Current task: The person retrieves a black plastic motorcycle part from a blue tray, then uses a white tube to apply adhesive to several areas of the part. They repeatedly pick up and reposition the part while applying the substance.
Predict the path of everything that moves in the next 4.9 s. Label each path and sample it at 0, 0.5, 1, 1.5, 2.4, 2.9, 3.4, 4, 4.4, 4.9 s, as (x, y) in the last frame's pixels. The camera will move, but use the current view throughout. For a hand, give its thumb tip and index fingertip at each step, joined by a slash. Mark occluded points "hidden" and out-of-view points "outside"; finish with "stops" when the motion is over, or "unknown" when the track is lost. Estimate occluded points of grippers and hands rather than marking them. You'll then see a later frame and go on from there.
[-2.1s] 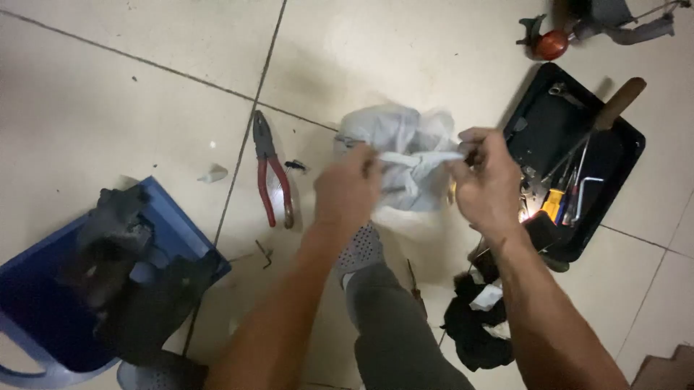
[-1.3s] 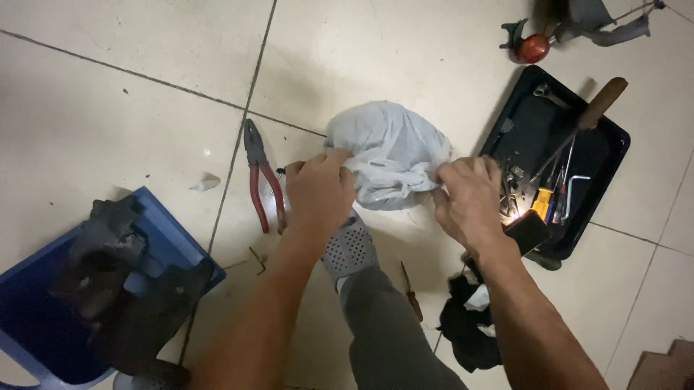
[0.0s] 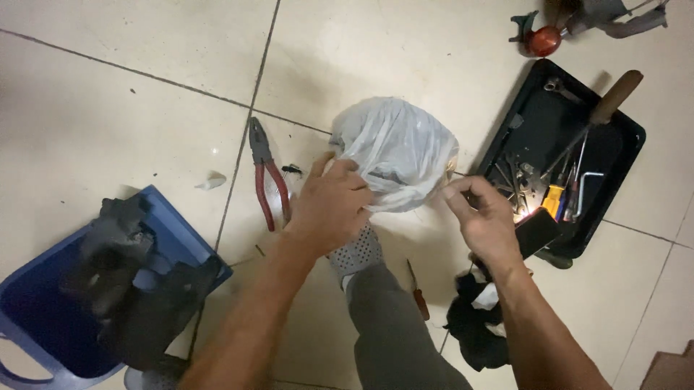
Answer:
white plastic bag: (395, 152) (395, 156) (394, 161) (393, 159) (381, 158) (394, 151) (395, 148) (388, 149) (379, 154) (376, 154)
black plastic motorcycle part: (136, 282) (136, 282) (136, 282) (136, 282) (136, 282) (136, 282) (136, 282) (136, 282) (84, 276) (77, 317)
left hand: (369, 196)/(379, 203) (396, 243)/(371, 227) (363, 182)/(342, 184) (349, 186)/(353, 173) (321, 187)/(319, 167) (363, 193)/(367, 170) (369, 206)/(384, 174) (357, 218)/(361, 203) (186, 276)/(184, 270) (11, 330)/(52, 317)
right hand: (444, 192)/(445, 188) (427, 198)/(431, 196) (425, 217)/(430, 221) (413, 167)/(420, 163) (429, 145)/(409, 133) (403, 179)/(397, 174) (404, 182)/(401, 173) (391, 173)/(391, 169) (391, 168)/(395, 173) (392, 175)/(396, 171)

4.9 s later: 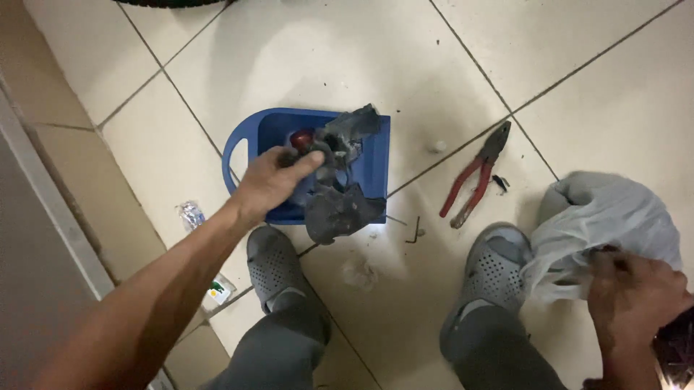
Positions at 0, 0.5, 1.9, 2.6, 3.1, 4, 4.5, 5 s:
white plastic bag: (602, 227) (603, 227) (600, 221) (600, 226) (603, 227) (595, 224) (603, 226) (610, 241)
black plastic motorcycle part: (338, 173) (341, 171) (337, 174) (334, 163) (365, 196) hidden hidden (367, 213)
left hand: (321, 151)/(309, 159) (343, 146)/(340, 140) (292, 180)/(305, 142) (274, 171)/(304, 122) (306, 198)/(332, 143) unknown
right hand: (606, 256)/(610, 255) (592, 250)/(603, 252) (591, 257)/(600, 264) (590, 262)/(598, 262) (612, 266)/(603, 263) (605, 259)/(615, 259) (624, 268)/(628, 254) (664, 316)/(666, 311)

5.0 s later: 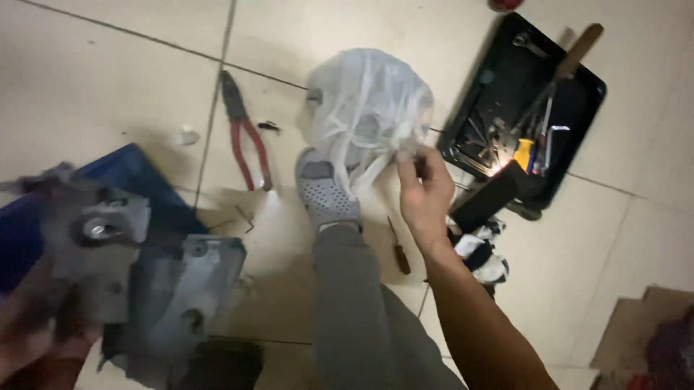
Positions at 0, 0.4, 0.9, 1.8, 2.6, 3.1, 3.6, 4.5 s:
black plastic motorcycle part: (130, 271) (158, 262) (161, 257) outside outside outside (89, 373) (107, 366)
left hand: (64, 319)/(86, 246) (83, 321)/(85, 241) (53, 262)/(83, 240) outside outside outside outside (10, 330)/(22, 335)
right hand: (402, 155)/(405, 149) (254, 223)/(246, 190) (220, 244)/(205, 214) (57, 358)/outside (252, 294)/(234, 293) (253, 255)/(241, 258) (280, 234)/(269, 223) (369, 129)/(372, 132)

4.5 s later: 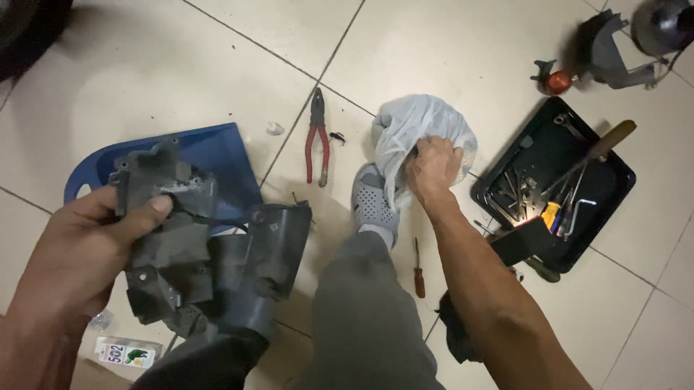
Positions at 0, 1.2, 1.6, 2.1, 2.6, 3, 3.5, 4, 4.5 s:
white plastic bag: (421, 135) (365, 221) stops
black plastic motorcycle part: (206, 249) (168, 289) (107, 350) outside (65, 381) outside (61, 389) outside outside
left hand: (166, 198)/(169, 205) (92, 226)/(112, 228) outside/(2, 277) outside outside outside outside outside outside
right hand: (417, 157)/(419, 160) (355, 151)/(359, 141) outside outside outside outside outside outside outside

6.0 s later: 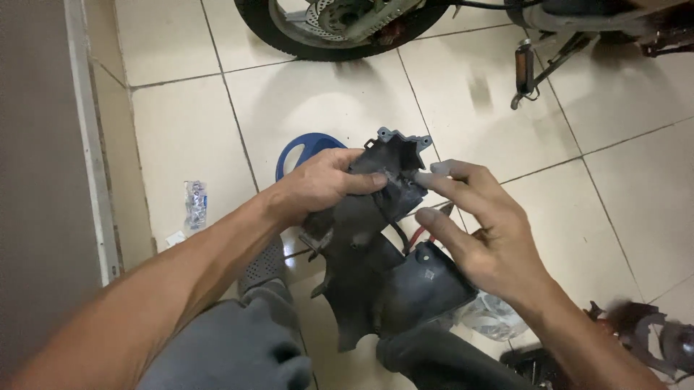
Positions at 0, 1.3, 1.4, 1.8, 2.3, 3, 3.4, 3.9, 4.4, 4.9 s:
black plastic motorcycle part: (380, 241) (373, 238) (372, 239) (353, 234) (330, 214) (295, 189) (298, 183) (327, 198) (344, 198) (403, 212)
small white glue tube: hidden hidden hidden (411, 202) (411, 202) (411, 202) (411, 202) (411, 202) (419, 205) (535, 197)
left hand: (388, 176)/(385, 185) (379, 176)/(380, 185) (378, 176)/(377, 186) (361, 176)/(354, 179) (333, 167)/(335, 163) (296, 148)/(293, 144) (298, 148)/(298, 141) (328, 159)/(328, 158) (338, 153)/(337, 151) (422, 137)/(421, 142)
right hand: (422, 217)/(418, 177) (418, 207)/(408, 178) (416, 209)/(405, 179) (415, 179)/(417, 182) (406, 199)/(389, 194) (384, 272)/(391, 262) (383, 275)/(384, 269) (416, 225)/(421, 228) (418, 202)/(423, 198) (541, 214)/(541, 189)

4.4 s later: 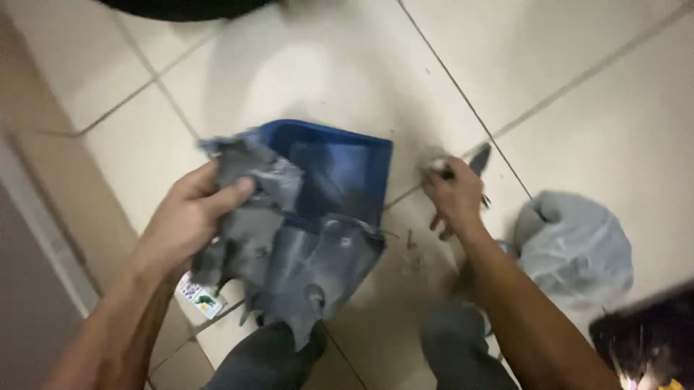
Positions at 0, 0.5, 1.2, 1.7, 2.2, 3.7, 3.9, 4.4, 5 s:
black plastic motorcycle part: (284, 238) outside outside outside outside outside outside outside outside
small white glue tube: (437, 166) (584, 219) outside outside outside outside outside outside outside
left hand: (251, 181)/(259, 172) (203, 262)/(223, 258) unknown
right hand: (426, 171)/(434, 163) (578, 343)/(571, 275) unknown

